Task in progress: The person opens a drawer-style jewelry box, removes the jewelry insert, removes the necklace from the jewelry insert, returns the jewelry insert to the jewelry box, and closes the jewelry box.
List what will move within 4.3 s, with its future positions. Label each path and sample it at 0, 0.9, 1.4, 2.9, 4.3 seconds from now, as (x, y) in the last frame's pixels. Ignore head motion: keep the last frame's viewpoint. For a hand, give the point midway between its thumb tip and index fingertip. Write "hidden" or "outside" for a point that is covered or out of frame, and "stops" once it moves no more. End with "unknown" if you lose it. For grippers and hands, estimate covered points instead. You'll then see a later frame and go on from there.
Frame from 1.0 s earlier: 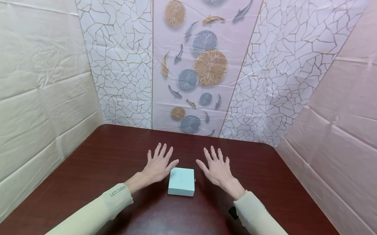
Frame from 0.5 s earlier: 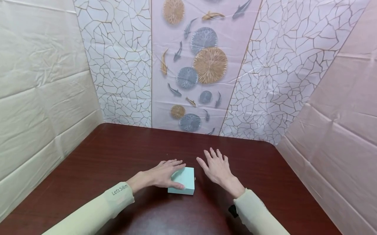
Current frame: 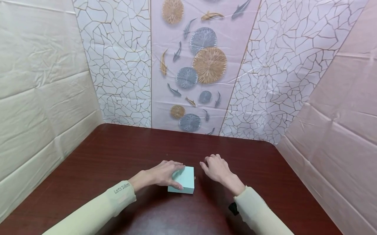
right hand: (206, 165) (199, 180) (200, 179) (207, 179) (213, 179)

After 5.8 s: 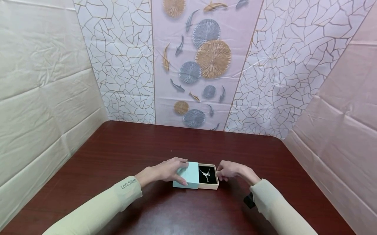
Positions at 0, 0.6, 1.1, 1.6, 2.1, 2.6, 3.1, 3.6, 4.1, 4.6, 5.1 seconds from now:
black square jewelry insert: (207, 174) (207, 174) (207, 174) (209, 175) (209, 175) (209, 174) (211, 174) (214, 165) (217, 151) (218, 144) (219, 143)
silver pendant necklace: (206, 174) (206, 174) (206, 174) (206, 174) (206, 174) (208, 174) (212, 172) (214, 163) (218, 149) (219, 144) (220, 143)
left hand: (192, 174) (192, 174) (192, 174) (192, 174) (204, 171) (205, 172) (204, 171) (207, 154) (211, 143) (212, 137) (215, 135)
right hand: (224, 176) (227, 176) (225, 174) (217, 172) (217, 173) (218, 168) (221, 166) (225, 158) (228, 145) (230, 134) (221, 137)

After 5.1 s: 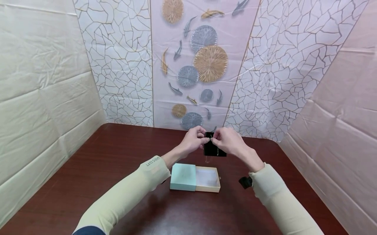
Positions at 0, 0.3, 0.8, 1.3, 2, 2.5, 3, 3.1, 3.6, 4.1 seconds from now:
black square jewelry insert: (215, 144) (215, 144) (214, 148) (214, 149) (214, 150) (214, 149) (213, 150) (213, 151) stops
silver pendant necklace: (216, 144) (216, 145) (214, 145) (215, 144) (218, 142) (222, 136) (225, 134) (225, 133) (228, 132) (233, 132)
left hand: (212, 137) (212, 137) (213, 140) (214, 142) (213, 144) (212, 144) (211, 145) stops
right hand: (217, 140) (219, 140) (218, 137) (219, 136) (224, 134) (230, 130) (233, 127) (233, 127) (236, 124) (242, 125)

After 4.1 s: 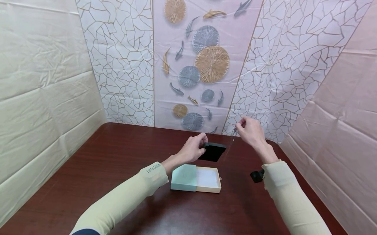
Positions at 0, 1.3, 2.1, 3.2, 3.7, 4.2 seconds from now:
silver pendant necklace: (234, 133) (243, 149) (239, 158) stops
right hand: (243, 126) (254, 136) (251, 146) (246, 156) (249, 154) (235, 133)

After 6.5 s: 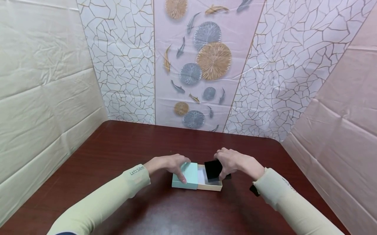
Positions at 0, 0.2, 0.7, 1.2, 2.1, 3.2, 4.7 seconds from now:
black square jewelry insert: (216, 170) (215, 172) (213, 173) (211, 174) (209, 175) (208, 176) (202, 175)
right hand: (221, 169) (220, 171) (217, 173) (215, 173) (214, 174) (211, 176) (220, 173)

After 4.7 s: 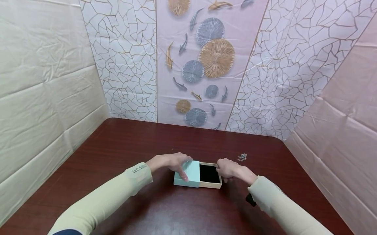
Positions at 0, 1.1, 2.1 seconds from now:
tan jewelry box drawer: (210, 176) (204, 175) (202, 175)
right hand: (222, 171) (211, 170) (208, 168)

